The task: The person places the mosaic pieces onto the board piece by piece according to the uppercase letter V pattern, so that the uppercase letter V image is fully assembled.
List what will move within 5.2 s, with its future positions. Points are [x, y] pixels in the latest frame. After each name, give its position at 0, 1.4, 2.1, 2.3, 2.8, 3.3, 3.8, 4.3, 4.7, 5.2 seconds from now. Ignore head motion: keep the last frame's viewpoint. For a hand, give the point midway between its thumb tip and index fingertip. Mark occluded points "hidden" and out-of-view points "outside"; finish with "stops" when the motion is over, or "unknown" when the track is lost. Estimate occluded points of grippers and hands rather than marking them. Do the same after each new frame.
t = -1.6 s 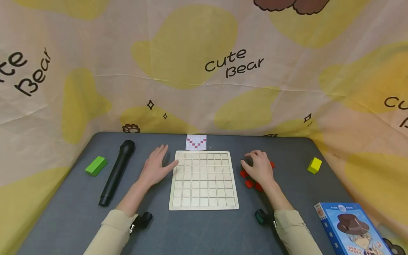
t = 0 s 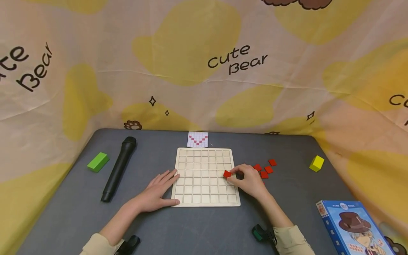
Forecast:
red square mosaic tile: [227, 174] [206, 190] stops
red square mosaic tile: [251, 182] [251, 182] [250, 180] [249, 181] [249, 180] [240, 176] [217, 178] [202, 180] [198, 180] [197, 181]
right hand: [227, 177] [215, 182] [250, 182] [247, 182] [248, 182] [239, 179] [215, 180] [201, 181] [197, 182] [197, 180]

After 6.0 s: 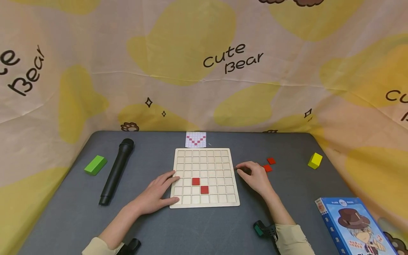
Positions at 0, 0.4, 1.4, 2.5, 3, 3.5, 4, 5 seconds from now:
red square mosaic tile: [255, 166] [255, 166] [246, 167] [201, 172] [188, 173] stops
right hand: [235, 170] [253, 167] [245, 168] [199, 173] [186, 174] [185, 174] [206, 168] [262, 174]

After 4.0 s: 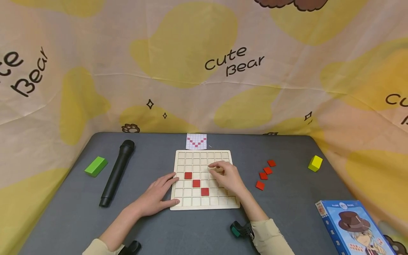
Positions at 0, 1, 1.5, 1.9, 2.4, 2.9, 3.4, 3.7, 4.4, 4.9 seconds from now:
red square mosaic tile: [263, 176] [263, 176] [261, 174] [258, 173] [239, 170] [218, 170] [200, 171] [191, 171] [181, 168] [180, 168]
right hand: [207, 170] [262, 176] [260, 175] [257, 174] [236, 171] [216, 170] [197, 172] [188, 171] [179, 167] [179, 168]

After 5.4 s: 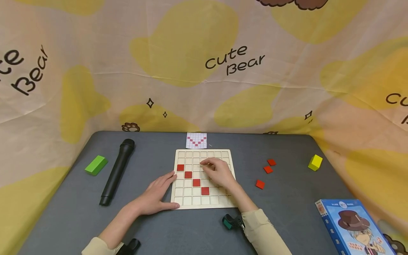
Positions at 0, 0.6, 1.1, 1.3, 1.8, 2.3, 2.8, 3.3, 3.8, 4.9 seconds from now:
red square mosaic tile: [268, 169] [268, 169] [267, 169] [267, 169] [267, 169] [263, 168] [249, 169] [231, 173] [218, 179] [213, 182]
right hand: [199, 166] [228, 170] [251, 173] [260, 172] [266, 170] [262, 169] [248, 170] [229, 175] [215, 180] [224, 178]

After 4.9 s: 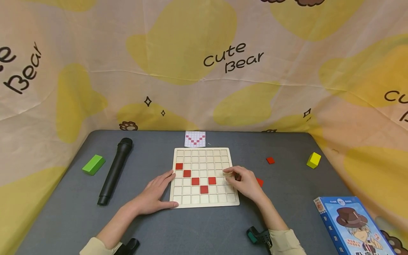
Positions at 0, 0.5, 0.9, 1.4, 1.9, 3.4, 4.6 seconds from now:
red square mosaic tile: [260, 182] [260, 182] [260, 182] [259, 181] [254, 178] [220, 172] [219, 172]
right hand: [223, 176] [245, 177] [254, 181] [255, 182] [250, 179] [216, 173] [239, 163]

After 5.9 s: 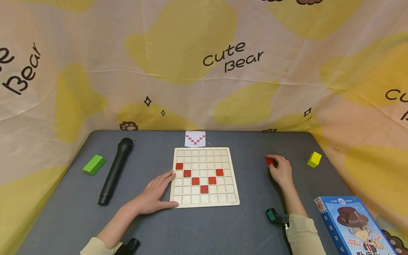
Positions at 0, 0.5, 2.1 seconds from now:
red square mosaic tile: [270, 161] [266, 160] [227, 165]
right hand: [268, 161] [265, 160] [225, 165]

